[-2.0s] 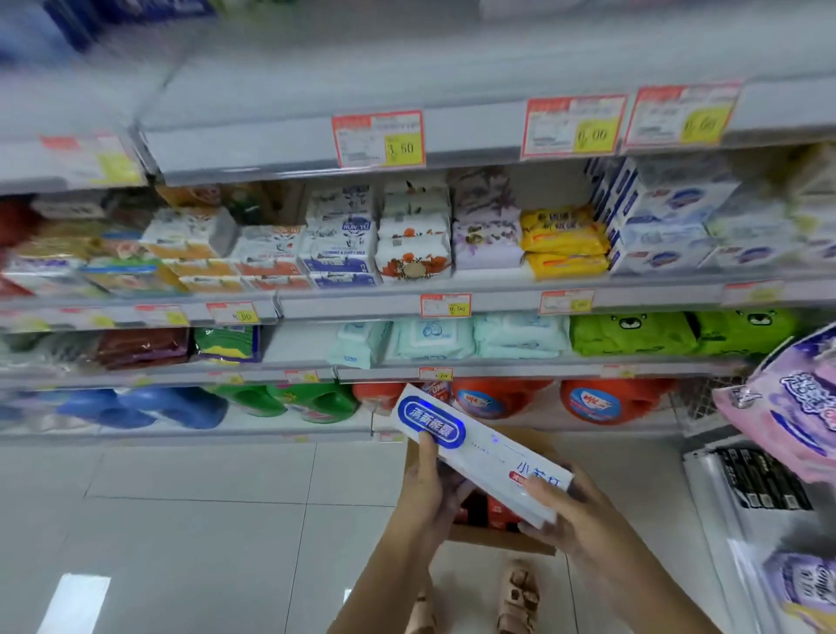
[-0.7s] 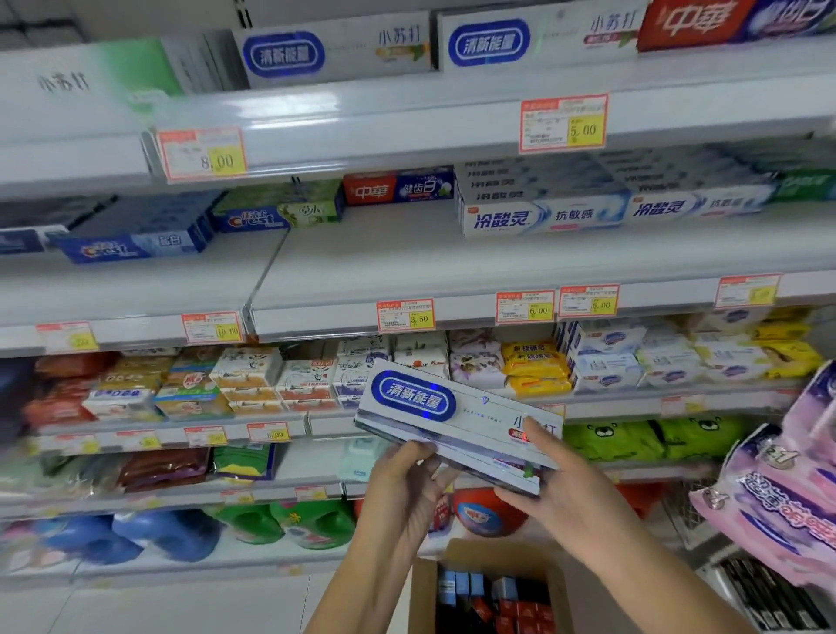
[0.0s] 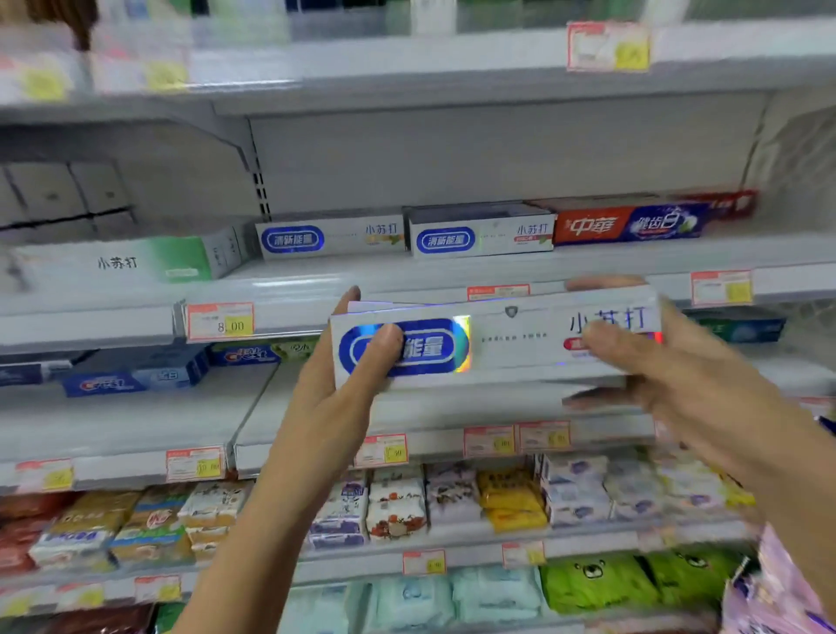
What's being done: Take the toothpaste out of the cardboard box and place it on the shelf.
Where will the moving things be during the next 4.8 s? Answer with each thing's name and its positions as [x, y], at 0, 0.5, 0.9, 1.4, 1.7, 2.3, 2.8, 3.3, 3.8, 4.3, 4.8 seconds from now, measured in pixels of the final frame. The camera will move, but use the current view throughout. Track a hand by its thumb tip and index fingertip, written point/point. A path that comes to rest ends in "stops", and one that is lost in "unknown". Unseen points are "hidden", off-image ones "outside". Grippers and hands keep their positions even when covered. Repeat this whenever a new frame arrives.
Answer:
bunch of white baking soda toothpaste boxes: [496, 340] [511, 208] [497, 243] stops
left hand: [395, 316]/[366, 278] [465, 221]/[448, 204] [460, 255]/[425, 244] [459, 258]/[423, 262] [456, 258]/[417, 274] [502, 461]/[470, 490] outside outside outside outside outside
right hand: [613, 351]/[560, 284] [561, 215]/[574, 153] [540, 253]/[544, 195] [542, 257]/[537, 208] [539, 263]/[545, 234] [513, 432]/[565, 453] outside outside outside outside outside

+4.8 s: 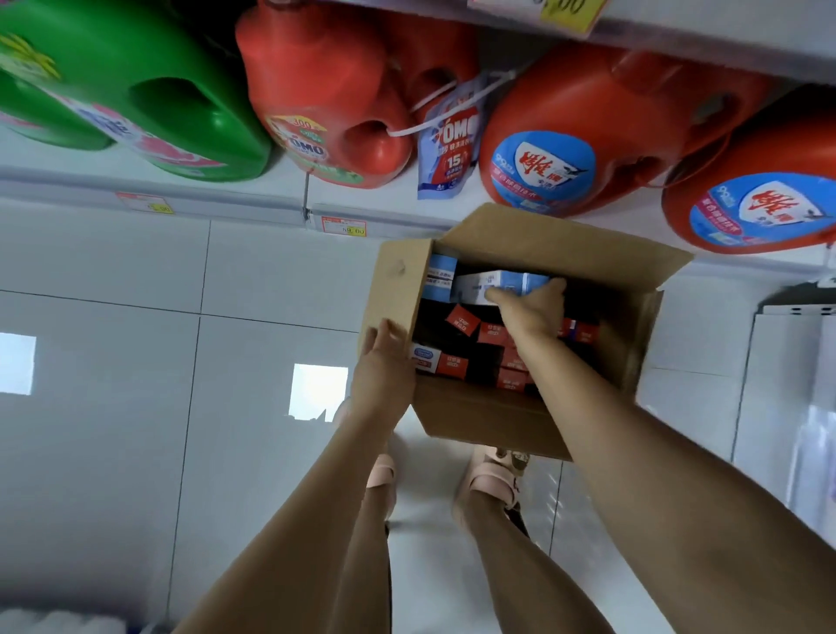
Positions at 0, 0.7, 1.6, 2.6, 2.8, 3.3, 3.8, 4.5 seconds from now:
open brown cardboard box: [509, 333] [510, 355] stops
left hand: [402, 353]/[398, 318] outside unknown

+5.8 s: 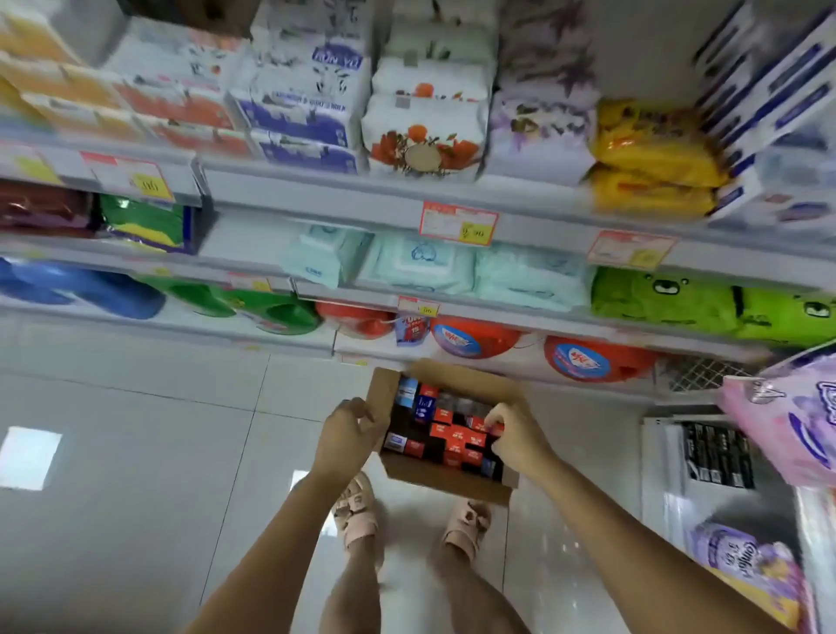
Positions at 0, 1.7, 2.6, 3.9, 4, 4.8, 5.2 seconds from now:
pair of white and blue Lengsuanling toothpaste boxes: [408, 392] [412, 413] [376, 356] [599, 333] [598, 333] hidden hidden
left hand: [383, 421]/[375, 428] [379, 450]/[385, 452] [372, 339]/[413, 329] [506, 301]/[510, 277] [519, 297]/[529, 277] unknown
right hand: [494, 437]/[488, 421] [420, 418]/[453, 403] [419, 424]/[389, 296] [682, 360]/[598, 327] [646, 375]/[581, 320] unknown

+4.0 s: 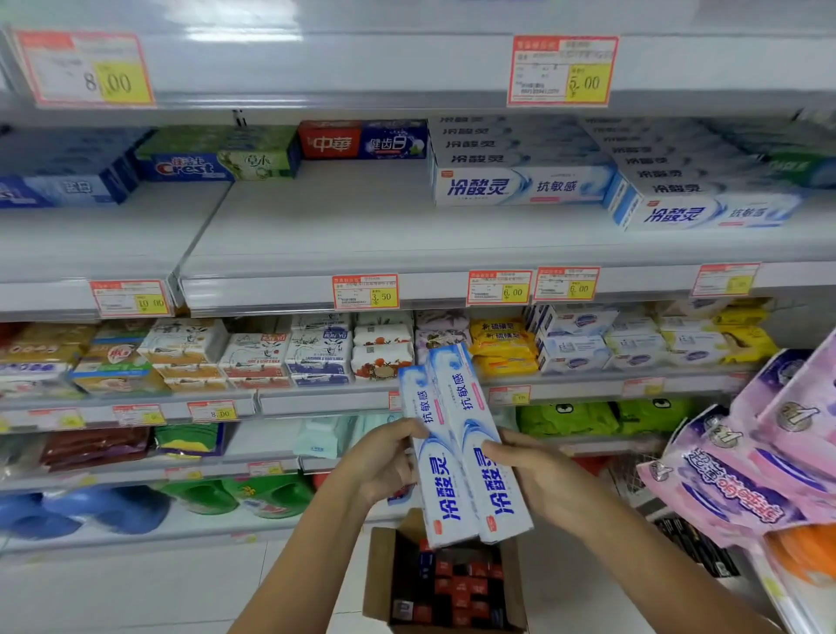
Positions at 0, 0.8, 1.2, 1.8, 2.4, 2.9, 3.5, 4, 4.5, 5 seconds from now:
pair of white and blue Lengsuanling toothpaste boxes: [708, 205] [708, 205] [708, 205] [708, 214] [707, 222] [711, 224] [722, 223] [710, 223] [725, 221] [737, 221]
pair of white and blue Lengsuanling toothpaste boxes: [462, 444] [690, 381] [790, 247] [771, 221] [801, 164] [722, 150] [711, 160] [700, 160] [710, 158] [744, 153]
left hand: [433, 436]/[442, 425] [735, 396]/[677, 303] [800, 264]/[804, 186] [779, 240]/[773, 193] [696, 228]/[628, 177] [677, 228]/[633, 218] [682, 227]/[623, 193] [694, 229]/[632, 193] [712, 219]/[614, 177] [685, 232]/[656, 196]
right hand: [474, 456]/[460, 441] [629, 422]/[645, 384] outside [790, 255]/[821, 193] outside [790, 172]/[788, 160] [790, 181]/[773, 172] [778, 171]/[762, 176] [814, 151]/[798, 164] [820, 209]/[816, 208]

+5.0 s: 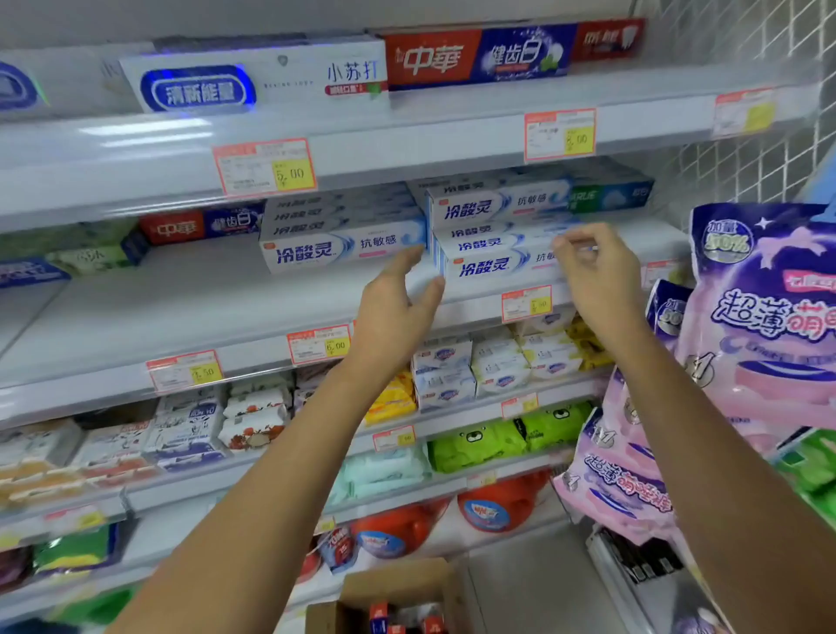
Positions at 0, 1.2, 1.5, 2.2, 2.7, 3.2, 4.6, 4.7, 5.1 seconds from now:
blue and green Crest toothpaste box: hidden outside outside outside outside [414, 607] [278, 438] [258, 424] [243, 374]
white baking soda toothpaste box: hidden outside outside outside outside [326, 626] [254, 454] [230, 424] [214, 394]
open brown cardboard box: [392, 604] [392, 604] outside outside outside outside outside hidden hidden
left hand: [445, 274]/[426, 245] outside outside outside outside [314, 619]/outside [160, 400]/[210, 393] [129, 380]/[199, 363] [225, 365]/[243, 367]
right hand: [559, 237]/[564, 235] outside outside outside outside [439, 611]/[431, 592] [324, 459]/[314, 417] [312, 446]/[303, 407] [307, 412]/[295, 362]

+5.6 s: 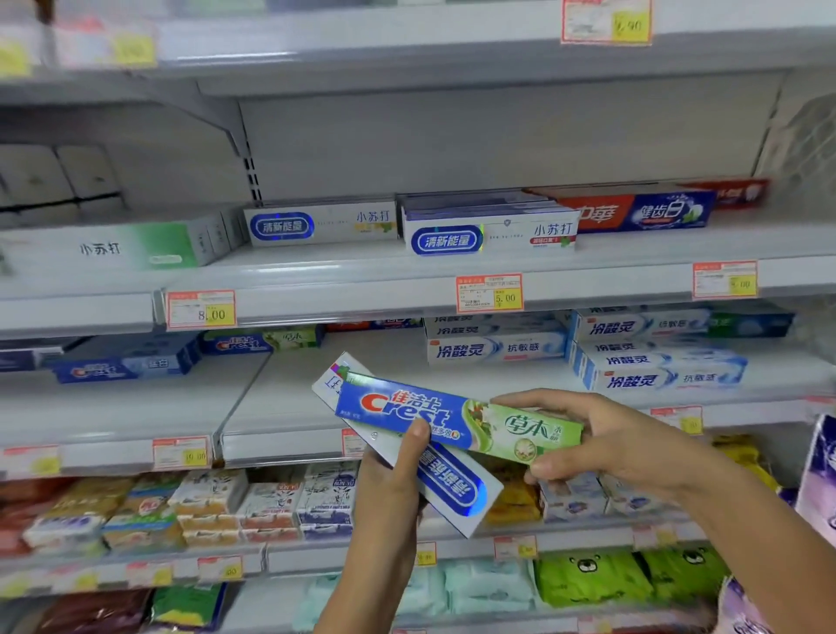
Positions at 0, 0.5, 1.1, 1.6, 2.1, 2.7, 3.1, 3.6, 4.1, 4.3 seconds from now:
blue and green Crest toothpaste box: [457, 421] [442, 335] [480, 227] [465, 280] [369, 391] [242, 372] [260, 349] [252, 348] [222, 348] [222, 348]
white baking soda toothpaste box: [408, 444] [399, 410] [278, 321] [250, 351] [188, 471] [84, 472] [110, 446] [115, 443] [196, 444] [272, 386]
left hand: [428, 426]/[426, 422] [433, 401]/[402, 370] [287, 309]/[266, 266] [250, 351]/[234, 317] [175, 475]/[182, 476] [65, 483]/[77, 478] [98, 453]/[102, 452] [105, 453]/[113, 445] [183, 467]/[202, 424] [262, 399]/[284, 376]
right hand: [524, 479]/[489, 413] [501, 371]/[487, 351] [519, 244]/[516, 225] [509, 294]/[504, 265] [393, 397]/[400, 376] [270, 376]/[284, 355] [284, 355]/[326, 340] [273, 353]/[316, 337] [222, 385]/[235, 365] [303, 331]/[300, 320]

